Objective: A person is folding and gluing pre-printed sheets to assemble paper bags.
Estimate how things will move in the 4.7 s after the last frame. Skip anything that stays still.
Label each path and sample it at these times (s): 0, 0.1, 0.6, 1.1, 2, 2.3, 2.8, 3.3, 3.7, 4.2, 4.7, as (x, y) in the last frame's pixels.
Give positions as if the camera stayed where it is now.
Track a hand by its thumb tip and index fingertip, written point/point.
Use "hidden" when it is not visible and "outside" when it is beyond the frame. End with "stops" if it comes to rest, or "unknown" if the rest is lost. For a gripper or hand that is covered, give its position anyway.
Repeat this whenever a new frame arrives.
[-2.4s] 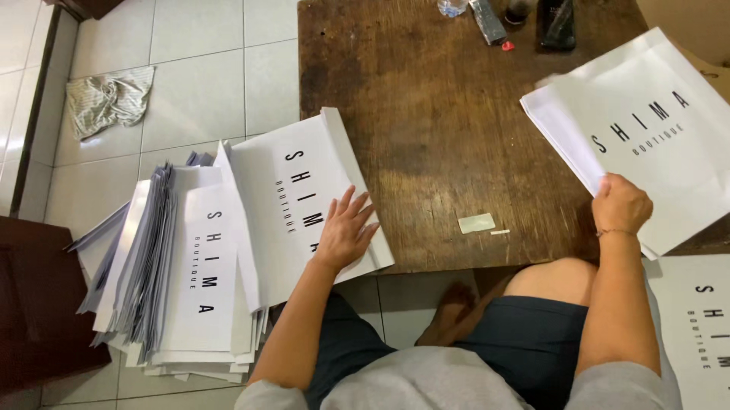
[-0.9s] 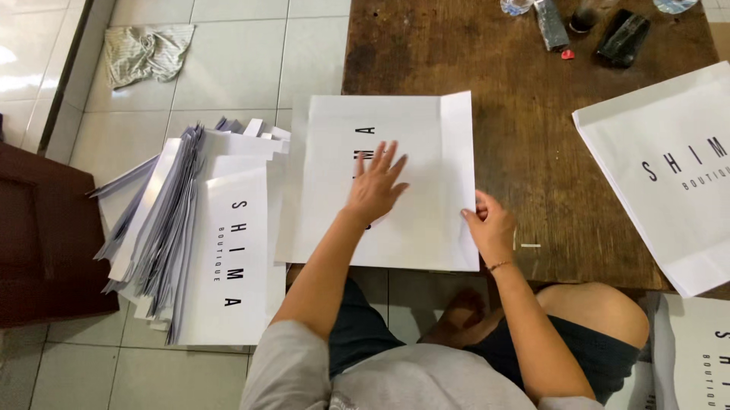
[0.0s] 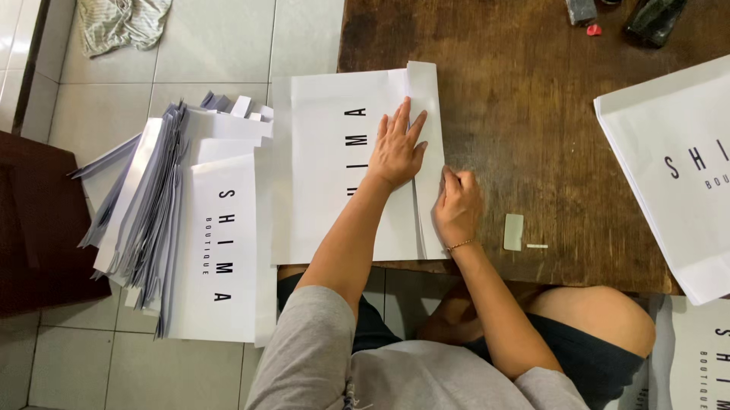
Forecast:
white SHIMA paper bag: (358, 166) (358, 167) (357, 164) (358, 164) (358, 166) (358, 167) (360, 167) (359, 172) (358, 169) (361, 167) (374, 174)
small pale rectangular creasing tool: (513, 231) (513, 231) (513, 231) (513, 231) (508, 231) (486, 217) (455, 218) (430, 88) (433, 79) (457, 275) (548, 230)
left hand: (425, 144)/(426, 114) (429, 143)/(426, 114) (428, 141)/(419, 111) (429, 141)/(420, 112) (429, 180)/(420, 106) (429, 182)/(418, 103) (427, 182)/(421, 105) (422, 183)/(416, 107) (423, 179)/(416, 103) (425, 173)/(409, 115) (297, 174)/(281, 162)
right hand: (448, 187)/(444, 171) (447, 188)/(445, 170) (422, 194)/(436, 173) (420, 246)/(426, 210) (500, 242)/(518, 252) (486, 215)/(498, 221) (447, 217)/(457, 217) (434, 83)/(437, 89) (439, 82)/(437, 90) (466, 278)/(460, 276) (479, 238)/(488, 215)

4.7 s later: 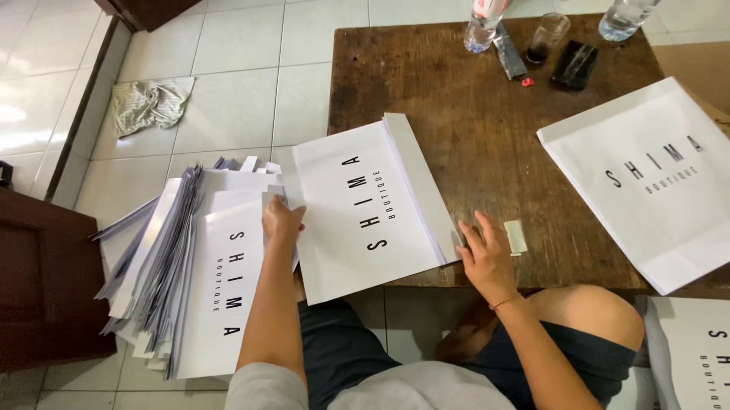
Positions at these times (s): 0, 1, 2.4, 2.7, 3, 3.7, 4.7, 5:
white SHIMA paper bag: (367, 207) (356, 184) (352, 191) (352, 191) (357, 187) (356, 190) stops
small pale rectangular creasing tool: (516, 237) (516, 237) (516, 237) (516, 237) (516, 237) (495, 231) (396, 116) (398, 116)
left hand: (301, 210)/(287, 202) (402, 189)/(432, 153) (411, 162)/(409, 139) (412, 160)/(408, 138) (418, 169)/(399, 138) (407, 193)/(393, 136) stops
right hand: (458, 246)/(462, 224) (428, 248)/(432, 250) (403, 238)/(409, 213) (404, 238)/(409, 214) (412, 261)/(416, 235) (486, 232)/(504, 231) (401, 116)/(401, 119) (405, 111)/(405, 122)

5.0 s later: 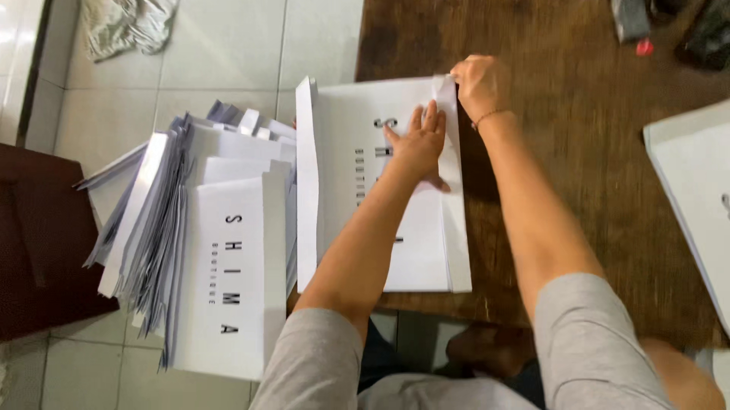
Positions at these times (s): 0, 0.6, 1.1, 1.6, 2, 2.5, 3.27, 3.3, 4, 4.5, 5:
white SHIMA paper bag: (381, 186) (384, 173) (242, 224) stops
white SHIMA paper bag: (709, 194) (709, 194) outside (671, 185) (407, 168) (386, 186) (366, 193) (366, 193) (361, 186) (367, 187) (369, 193)
small pale rectangular creasing tool: (453, 76) (484, 304) (509, 294) (509, 294) (502, 284) (588, 276) stops
left hand: (448, 193)/(441, 113) (451, 174)/(478, 155) (360, 214)/(362, 207) (379, 210)/(378, 210) (318, 239)/(291, 207) (378, 212)/(364, 181) (449, 188)/(427, 138) (451, 183)/(431, 131) (439, 163)/(429, 128) (450, 204)/(433, 125) (466, 180)/(451, 134)
right hand: (464, 72)/(462, 87) (501, 310)/(488, 310) (694, 244)/(706, 247) (623, 261)/(615, 256) (487, 312)/(492, 300) (502, 254)/(517, 239) (462, 219)/(453, 201) (461, 220)/(452, 199) (459, 223)/(450, 202) (435, 282)/(443, 246) (444, 285)/(453, 249)

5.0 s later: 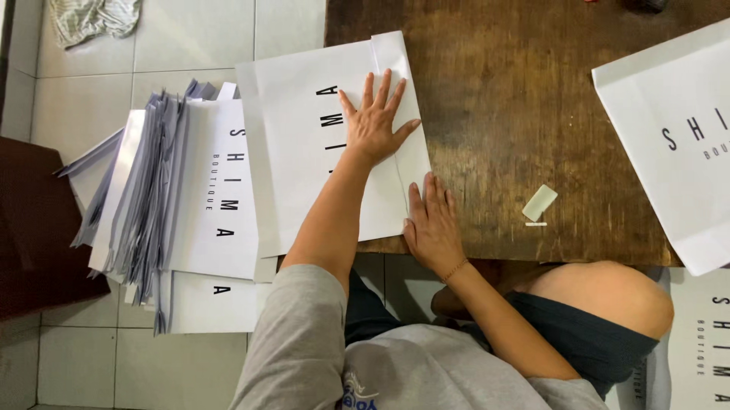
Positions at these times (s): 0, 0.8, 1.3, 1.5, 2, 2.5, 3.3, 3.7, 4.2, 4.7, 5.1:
white SHIMA paper bag: (336, 146) (335, 142) (333, 143) (331, 142) (332, 147) (333, 138) (367, 169) (354, 171) (338, 160) stops
small pale rectangular creasing tool: (540, 203) (507, 197) (439, 185) (425, 172) (389, 18) (430, 198) (525, 202) stops
left hand: (420, 120)/(404, 79) (408, 152)/(389, 71) (407, 149)/(386, 69) (403, 150)/(386, 74) (404, 149)/(383, 71) (406, 145)/(387, 70) (382, 195)/(361, 218) (397, 162)/(386, 131) (412, 125)/(386, 76) (413, 119)/(409, 85) (408, 119)/(404, 86)
right hand: (408, 221)/(413, 185) (507, 193)/(517, 192) (439, 185)/(438, 184) (424, 172)/(431, 177) (397, 8)/(401, 22) (441, 201)/(432, 198) (466, 197)/(476, 172) (443, 202)/(448, 192) (409, 202)/(406, 174) (397, 205)/(401, 178) (425, 185)/(421, 170)

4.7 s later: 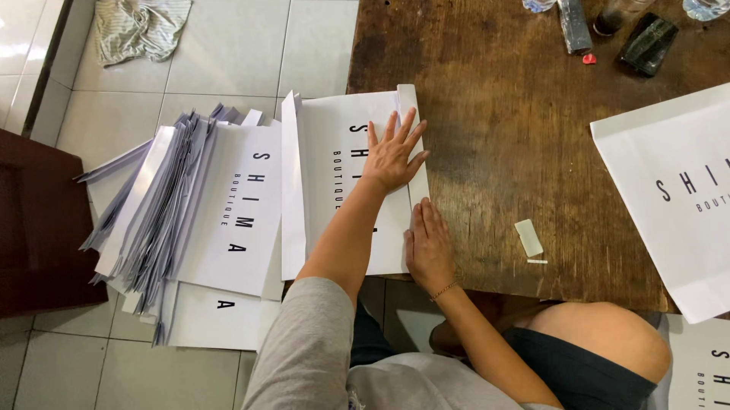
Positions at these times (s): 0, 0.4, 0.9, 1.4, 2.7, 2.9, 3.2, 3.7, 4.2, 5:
white SHIMA paper bag: (356, 184) (354, 184) (356, 181) (358, 180) (356, 180) (354, 186) (355, 191) (354, 177) (331, 184) (234, 222)
white SHIMA paper bag: (688, 194) (688, 194) (688, 194) (688, 194) (688, 194) (688, 194) (688, 194) (688, 194) (688, 194) (715, 188)
small pale rectangular creasing tool: (528, 237) (528, 237) (528, 237) (528, 237) (426, 205) (417, 140) (406, 80) (431, 237) (504, 256) (504, 256)
left hand: (427, 154)/(426, 124) (423, 154)/(421, 124) (423, 150)/(422, 122) (420, 182)/(409, 121) (413, 188)/(403, 119) (409, 191)/(403, 124) (411, 192)/(400, 123) (416, 187)/(405, 117) (387, 185)/(408, 181) (360, 198)/(358, 191)
right hand: (408, 231)/(414, 206) (436, 214)/(433, 200) (429, 221)/(428, 201) (436, 269)/(428, 253) (433, 205)/(431, 209) (419, 134)/(423, 138) (413, 78)/(416, 80) (439, 239)/(435, 232) (524, 246)/(534, 230) (648, 207)/(682, 197)

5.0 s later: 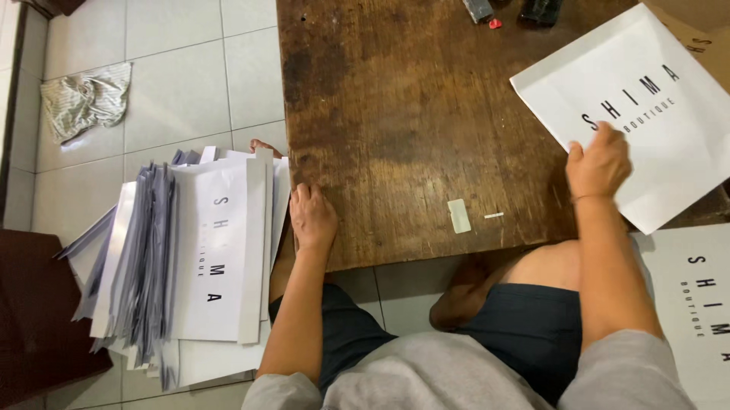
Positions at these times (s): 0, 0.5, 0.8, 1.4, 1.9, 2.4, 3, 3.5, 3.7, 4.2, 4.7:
white SHIMA paper bag: (633, 112) (645, 112) (634, 114) (491, 117) (350, 154) (335, 184) (324, 183) (314, 185) stops
small pale rectangular creasing tool: (459, 215) (459, 215) (459, 215) (459, 215) (469, 199) (490, 203) stops
left hand: (321, 199)/(318, 194) (322, 203)/(318, 194) (325, 202)/(319, 189) (325, 192)/(326, 191) (309, 220)/(264, 191) (346, 195)/(332, 168) (371, 170)/(356, 143) (365, 158)/(359, 130) (367, 155)/(358, 129) (369, 142)/(352, 118) (370, 143)/(354, 118)
right hand: (576, 143)/(599, 125) (607, 140)/(608, 146) (567, 154)/(594, 137) (479, 188)/(481, 188) (451, 223)/(457, 209) (445, 208)/(442, 204) (401, 168)/(394, 160) (394, 184)/(390, 174) (393, 187)/(388, 173) (395, 198)/(385, 183) (378, 242)/(378, 208)

